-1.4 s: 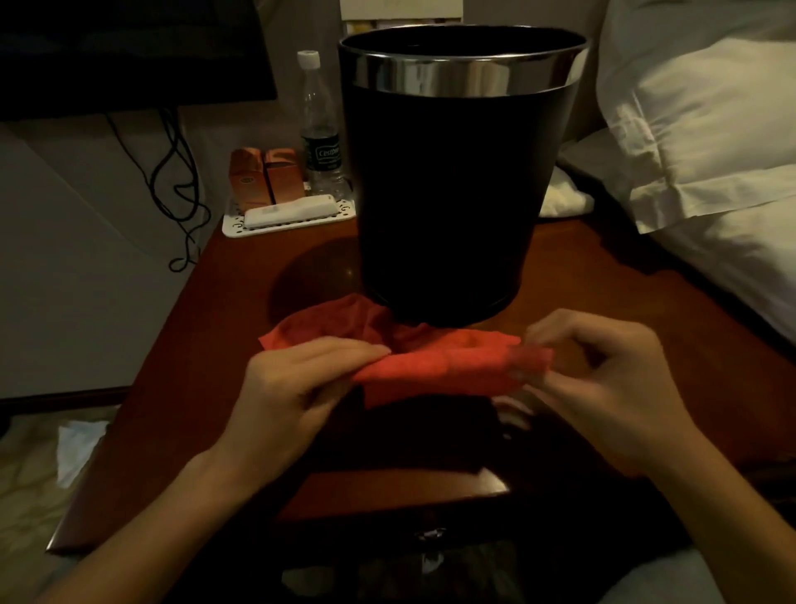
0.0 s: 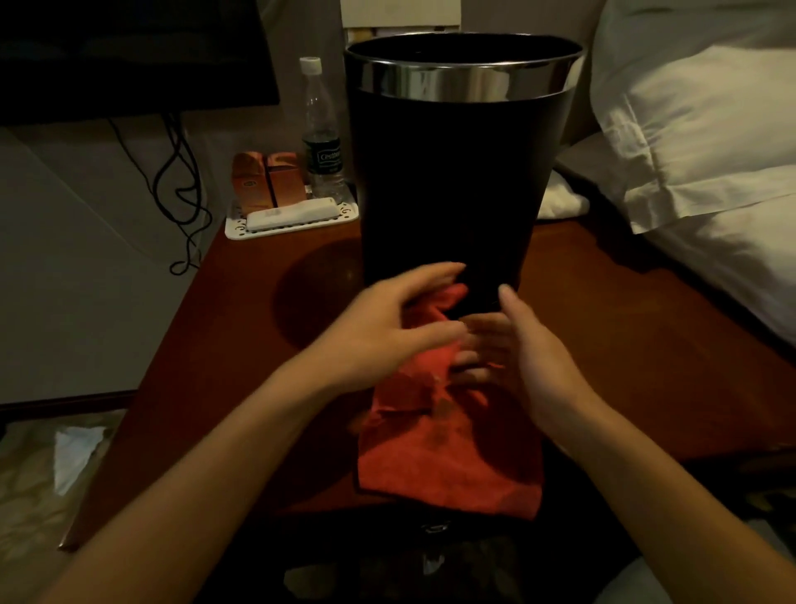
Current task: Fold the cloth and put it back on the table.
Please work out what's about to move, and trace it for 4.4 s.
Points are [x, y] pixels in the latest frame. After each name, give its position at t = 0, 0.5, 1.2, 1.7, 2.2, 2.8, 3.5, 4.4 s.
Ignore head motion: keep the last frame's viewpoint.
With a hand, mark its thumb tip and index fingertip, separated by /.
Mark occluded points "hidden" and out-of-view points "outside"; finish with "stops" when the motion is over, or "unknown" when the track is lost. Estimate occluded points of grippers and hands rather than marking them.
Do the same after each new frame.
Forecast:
red cloth: [442, 423] [450, 415] [454, 420] [449, 419] [451, 399] [451, 371] [443, 430] [449, 430]
left hand: [461, 328]/[461, 266] [406, 362]/[396, 328] [424, 338]/[415, 317] [414, 327]/[399, 310] [418, 299]/[416, 293] [389, 283]/[399, 271] [406, 389]/[402, 345] [389, 390]/[396, 388]
right hand: [495, 287]/[456, 328] [506, 334]/[497, 333] [508, 322]/[518, 347] [491, 335]/[518, 335] [530, 302]/[531, 309] [505, 318]/[518, 300] [486, 408]/[490, 370] [491, 413]/[491, 412]

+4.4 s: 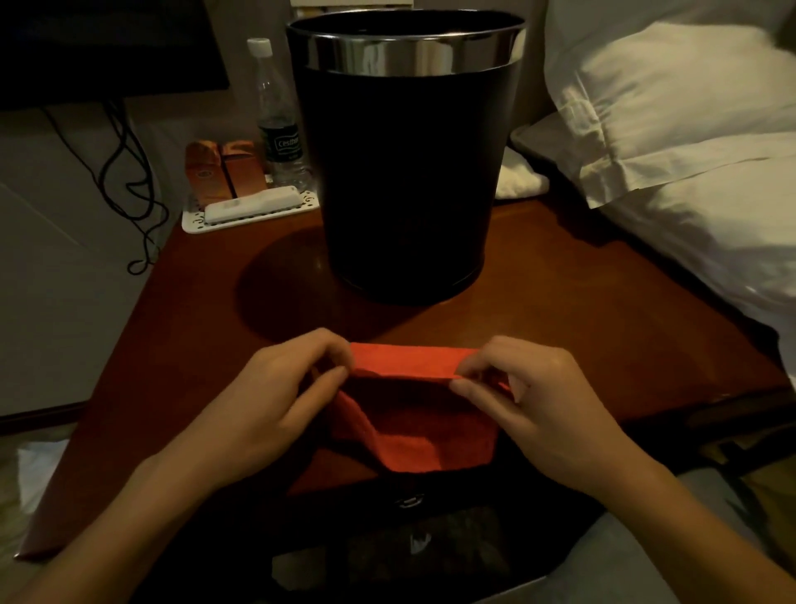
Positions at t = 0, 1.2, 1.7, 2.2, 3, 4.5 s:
red cloth: [413, 405] [417, 396] [410, 397] [420, 407] [640, 282] [632, 268]
left hand: [351, 370]/[359, 368] [340, 410]/[350, 400] [387, 421]/[399, 367] [367, 383]/[347, 381] [604, 230]/[602, 223] [605, 282]/[605, 254]
right hand: [453, 384]/[454, 384] [475, 402]/[471, 397] [432, 418]/[423, 367] [449, 383]/[482, 373] [670, 293]/[682, 278] [654, 296]/[654, 292]

